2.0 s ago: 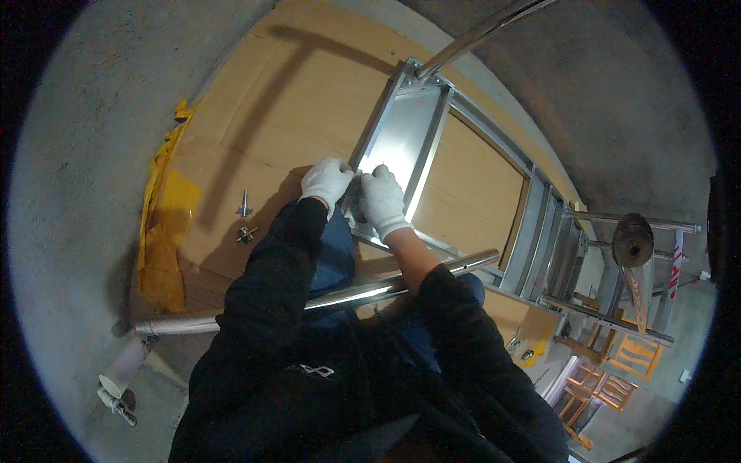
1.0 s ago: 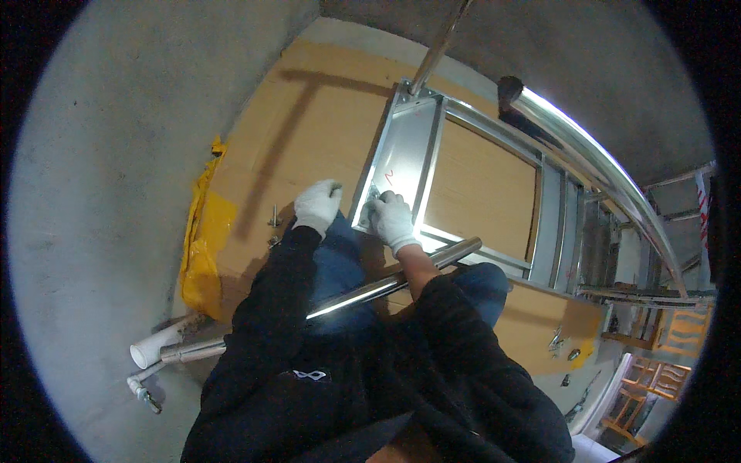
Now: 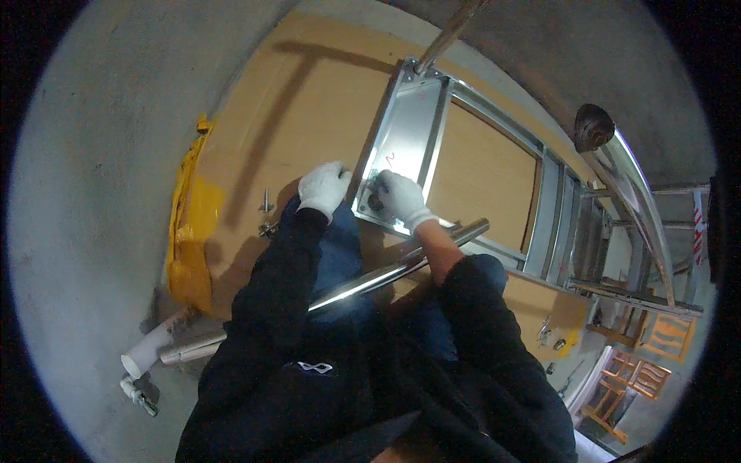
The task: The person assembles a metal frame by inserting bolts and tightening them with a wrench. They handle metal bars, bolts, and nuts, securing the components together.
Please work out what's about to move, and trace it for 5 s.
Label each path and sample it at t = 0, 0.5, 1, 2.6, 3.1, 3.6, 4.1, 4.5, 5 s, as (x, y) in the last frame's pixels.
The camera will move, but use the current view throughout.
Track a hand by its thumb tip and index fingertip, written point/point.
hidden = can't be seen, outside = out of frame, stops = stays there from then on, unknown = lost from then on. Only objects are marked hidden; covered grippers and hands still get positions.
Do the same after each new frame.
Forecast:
right hand: (379, 189)/(382, 180) (371, 214)/(375, 202) (372, 214)/(377, 211) (366, 209)/(370, 212) (368, 211)/(371, 208) (369, 216)/(373, 206) (376, 206)/(380, 199) (371, 212)/(378, 210) (369, 211)/(375, 209)

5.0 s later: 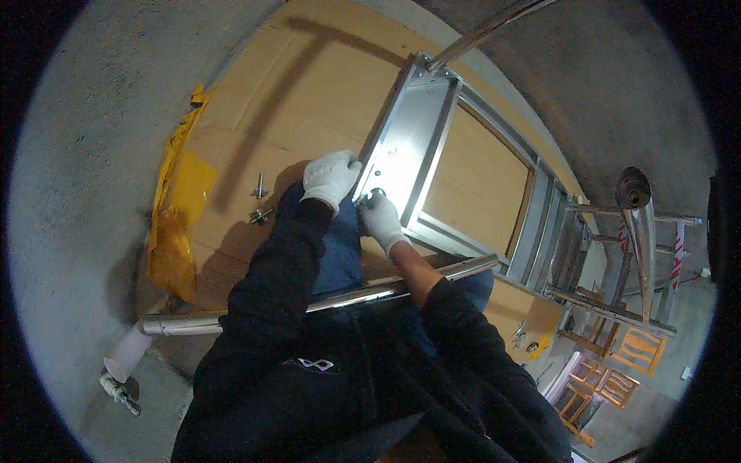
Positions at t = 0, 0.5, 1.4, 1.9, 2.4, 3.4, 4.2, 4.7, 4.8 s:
right hand: (364, 204)/(370, 203) (358, 196)/(360, 195) (378, 193)/(372, 179) (361, 201)/(365, 205) (361, 205)/(364, 200) stops

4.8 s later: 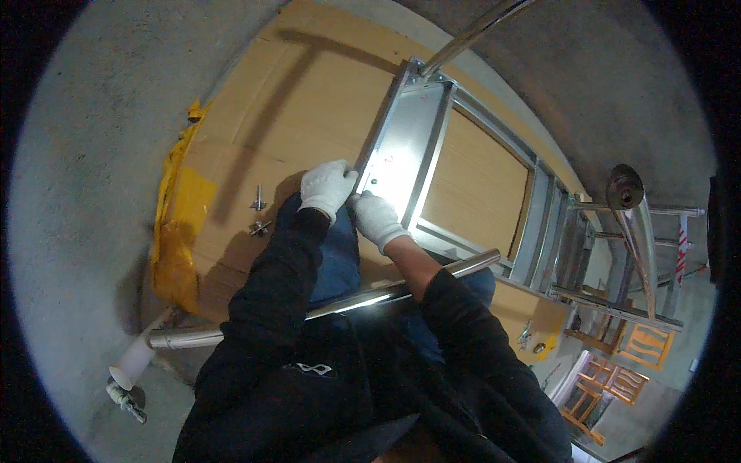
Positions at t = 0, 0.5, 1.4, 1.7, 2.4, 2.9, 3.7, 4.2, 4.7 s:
right hand: (355, 209)/(358, 205) (358, 209)/(357, 206) (357, 210)/(358, 207) (357, 210)/(358, 207) (355, 209)/(357, 207) (355, 209)/(357, 205) (354, 209)/(357, 208) (381, 182)/(390, 181) (385, 220)/(395, 218)

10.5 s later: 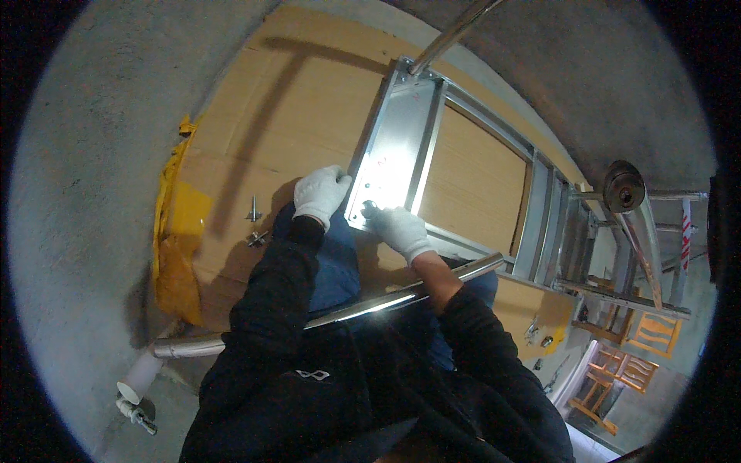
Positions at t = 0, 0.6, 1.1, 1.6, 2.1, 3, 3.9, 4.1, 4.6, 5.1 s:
short steel bolt: hidden hidden hidden hidden (391, 199) (375, 158) stops
right hand: (384, 225)/(386, 219) (374, 219)/(380, 214) (386, 224)/(388, 222) (387, 227)/(386, 221) (388, 200)/(398, 196) (364, 187)/(367, 182) stops

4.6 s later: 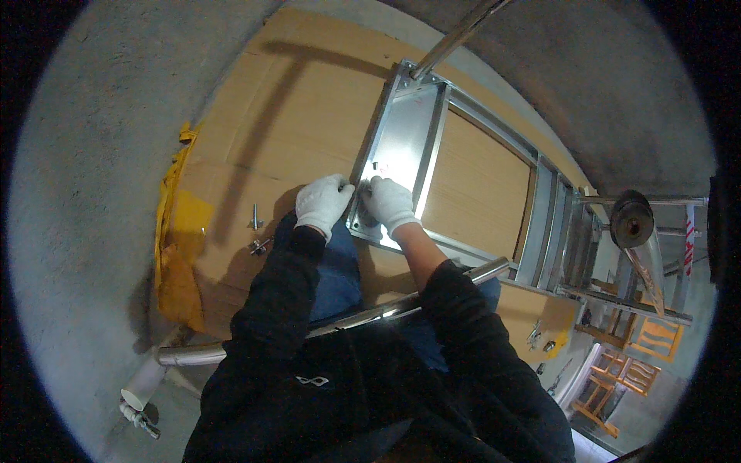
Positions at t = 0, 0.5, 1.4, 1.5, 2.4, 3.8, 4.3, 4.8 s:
straight polished steel tube: (360, 317) (360, 317) (360, 317) (360, 317) (360, 317) (360, 317) (501, 323) (632, 405)
triangular metal flange bracket: (369, 219) (369, 219) (369, 219) (369, 219) (374, 208) (443, 303) (464, 277) (459, 250)
short steel bolt: (365, 192) (367, 192) (365, 192) (365, 192) (387, 167) hidden hidden hidden
left hand: (350, 188)/(341, 187) (353, 189)/(343, 186) (351, 188)/(341, 187) (353, 188)/(343, 187) (355, 189)/(346, 186) (408, 279)/(412, 282) (411, 235)/(416, 232) (365, 198)/(368, 167)
right hand: (370, 197)/(375, 190) (369, 195)/(371, 189) (367, 192)/(371, 188) (368, 192)/(374, 189) (376, 210)/(389, 207) (477, 272)/(475, 260) (586, 337)/(582, 322) (656, 377)/(664, 364)

